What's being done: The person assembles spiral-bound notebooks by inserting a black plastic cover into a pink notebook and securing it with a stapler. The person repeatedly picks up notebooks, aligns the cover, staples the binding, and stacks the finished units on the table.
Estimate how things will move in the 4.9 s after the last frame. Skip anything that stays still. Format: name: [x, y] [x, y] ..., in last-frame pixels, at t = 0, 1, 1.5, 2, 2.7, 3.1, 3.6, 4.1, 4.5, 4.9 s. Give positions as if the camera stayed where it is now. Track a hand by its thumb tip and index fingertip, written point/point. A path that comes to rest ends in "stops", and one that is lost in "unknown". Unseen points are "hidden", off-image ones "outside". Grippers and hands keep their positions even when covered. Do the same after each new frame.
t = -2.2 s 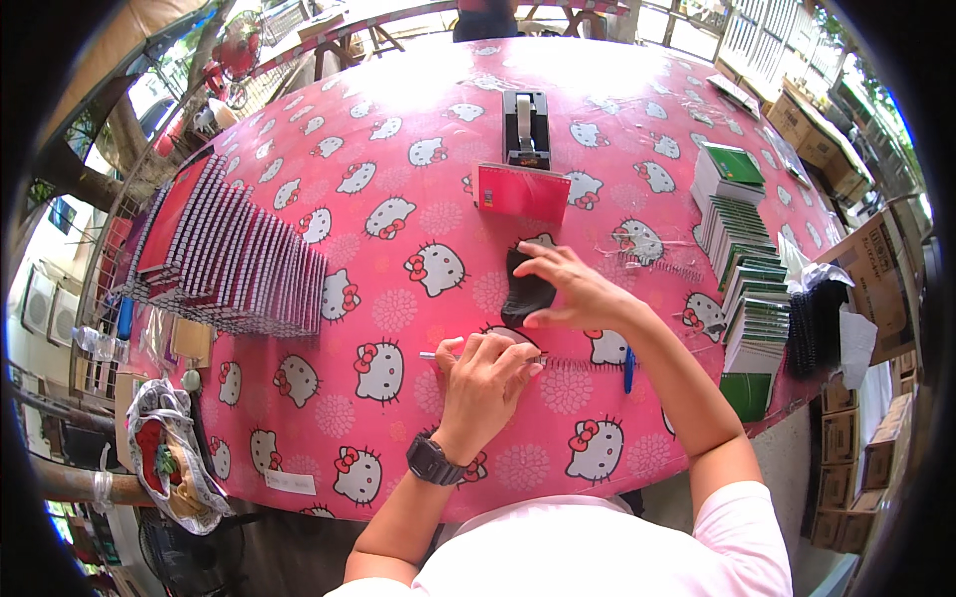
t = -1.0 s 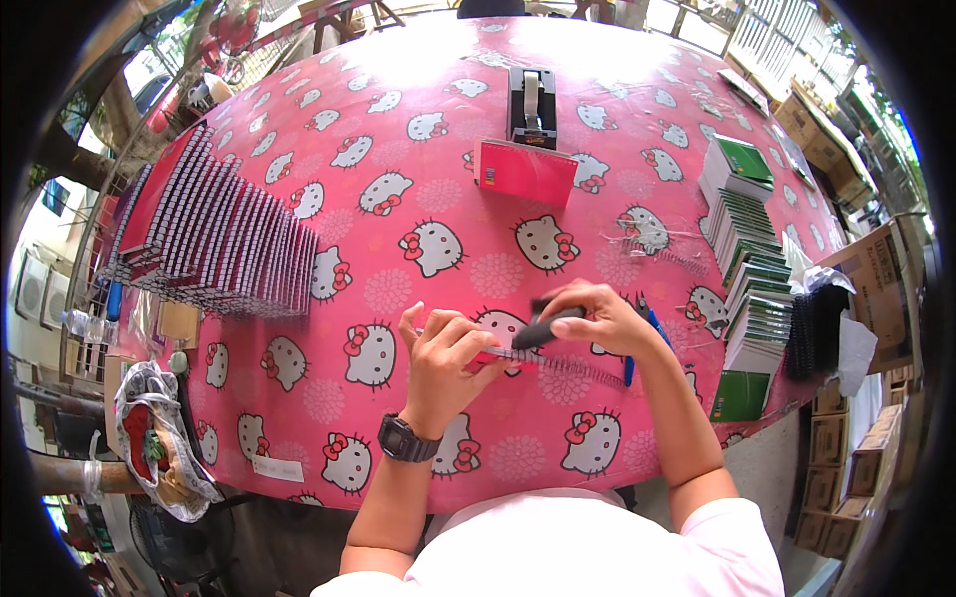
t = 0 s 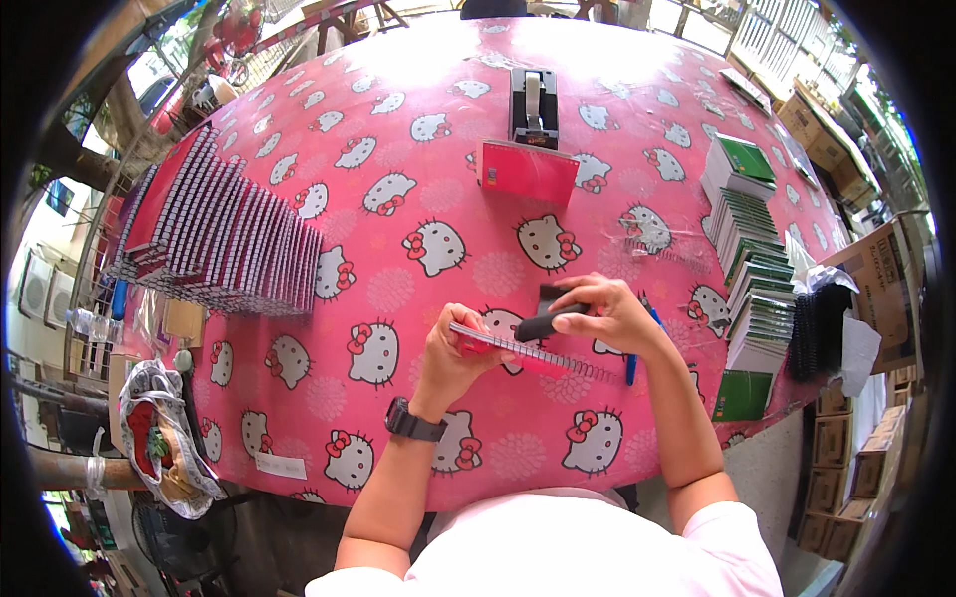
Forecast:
pink spiral notebook: [500, 345] [520, 347] [522, 357] [483, 335] [160, 168] [187, 178] [167, 179] [153, 196] stops
pink spiral notebook: [529, 172] [529, 172] [529, 172] [529, 172] [529, 172] [529, 172] [532, 173] [477, 284] [498, 375] [514, 336]
curved black ridged pad: [547, 316] [564, 290] [559, 304] stops
left hand: [511, 358]/[474, 330] [499, 336]/[484, 322] [495, 335]/[493, 320] [470, 317]/[462, 304] [107, 217]/[94, 215] [177, 208]/[165, 188] [187, 198]/[159, 177] [443, 296]/[398, 241] [482, 381]/[471, 351] [515, 349]/[537, 328]
right hand: [559, 336]/[550, 318] [545, 319]/[560, 268] [519, 332]/[514, 301] [473, 321]/[486, 300] [571, 231]/[590, 178] [575, 212]/[580, 194] [559, 176]/[575, 166] [542, 281]/[546, 269] [537, 355]/[544, 349] [621, 249]/[623, 235]

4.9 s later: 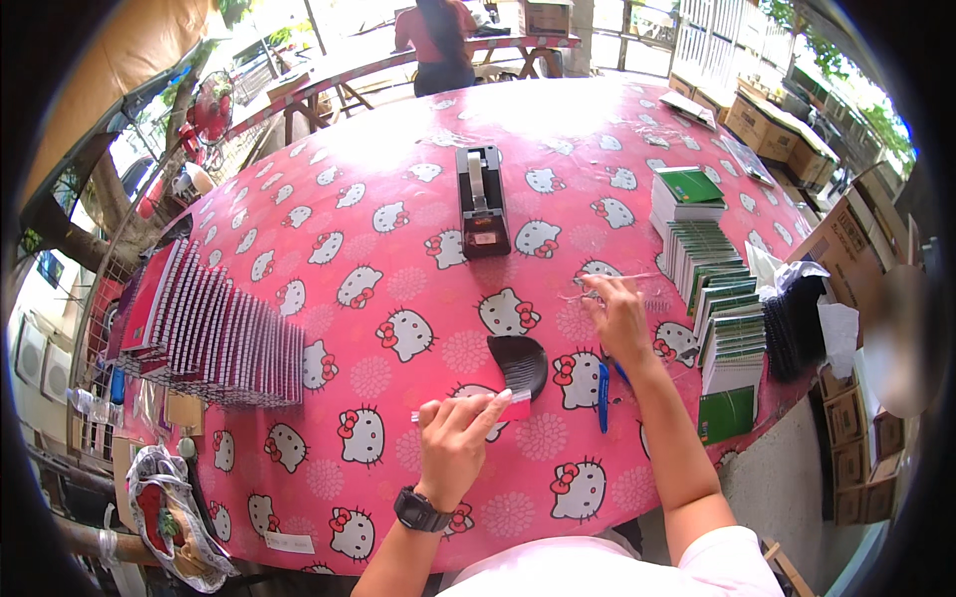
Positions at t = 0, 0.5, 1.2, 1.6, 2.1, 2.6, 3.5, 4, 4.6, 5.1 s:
pink spiral notebook: [481, 407] [479, 389] [465, 393] [462, 396] [461, 405] [459, 407] [454, 413] [462, 414] [449, 407] [474, 405]
curved black ridged pad: [520, 363] [520, 363] [520, 363] [520, 363] [520, 363] [518, 355] [512, 391] [512, 387] [528, 344] [531, 389]
wire spiral coil: [630, 301] [582, 309] [540, 368] [534, 376] [536, 399] [558, 421] [539, 422] [538, 427] [515, 401] [551, 422]
left hand: [489, 418]/[504, 396] [491, 397]/[505, 375] [487, 396]/[498, 381] [490, 396]/[493, 375] [521, 411]/[513, 394] [524, 414]/[515, 401] [496, 421]/[482, 410] [492, 417]/[475, 400] [462, 399]/[449, 364] [465, 407]/[450, 396]
right hand: [579, 306]/[579, 292] [585, 318]/[570, 302] [536, 381]/[526, 366] [535, 392]/[521, 369] [535, 403]/[516, 366] [539, 391]/[511, 345] [536, 413]/[520, 390] [528, 407]/[521, 387] [525, 375]/[541, 320] [547, 380]/[525, 376]

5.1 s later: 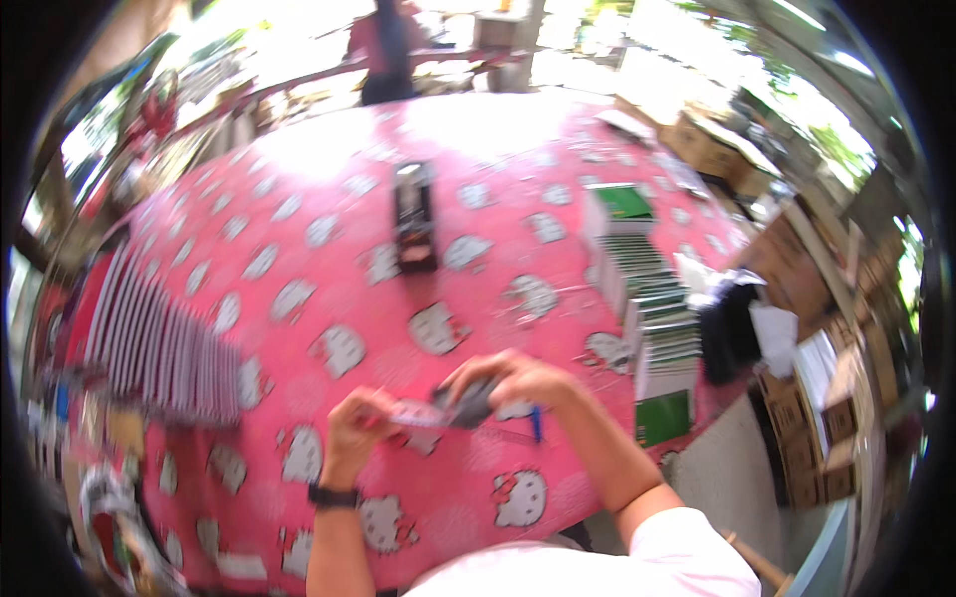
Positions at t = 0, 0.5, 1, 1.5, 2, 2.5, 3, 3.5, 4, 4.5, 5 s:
pink spiral notebook: [412, 418] [400, 416] [408, 421] [416, 425] [416, 433] [406, 417] [383, 412] [386, 401] [383, 398] [383, 381] [362, 375]
curved black ridged pad: [468, 401] [445, 404] [433, 395] [421, 401] [429, 381] [490, 347] stops
wire spiral coil: [490, 433] [487, 428] [462, 435] [436, 427] [433, 427] [412, 410] [381, 381] [394, 375] [391, 378] [395, 369] [404, 374]
left hand: [403, 421]/[388, 410] [395, 417]/[383, 399] [374, 401]/[367, 372] [369, 401]/[368, 372] [365, 396]/[371, 377] [382, 397]/[381, 379] [350, 384]/[344, 366] [357, 382]/[346, 363] [359, 393]/[340, 377] [360, 384]/[358, 368] [360, 391]/[358, 391]
right hand: [483, 392]/[461, 389] [450, 412]/[436, 396] [435, 401]/[425, 391] [427, 405]/[418, 392] [428, 399]/[430, 368] [402, 397]/[399, 379] [372, 383]/[366, 363] [378, 379]/[376, 365] [375, 389]/[374, 368] [374, 377]/[379, 352] [377, 394]/[382, 368]

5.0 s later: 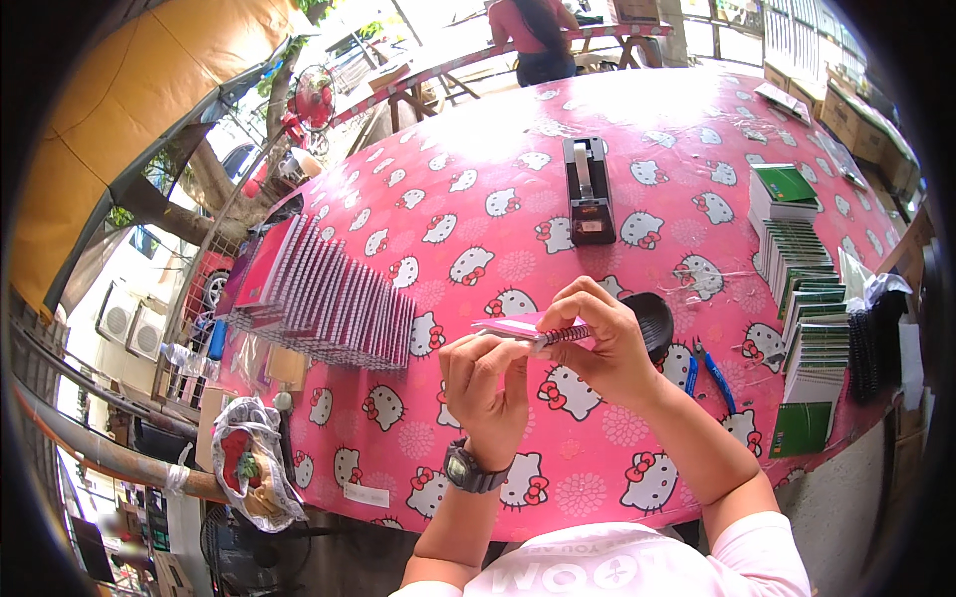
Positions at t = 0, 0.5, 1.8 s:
left hand: [522, 347]/[520, 345] [517, 349]/[522, 346] [535, 376]/[530, 354]
right hand: [538, 350]/[545, 325] [545, 354]/[550, 335] [540, 368]/[549, 350]

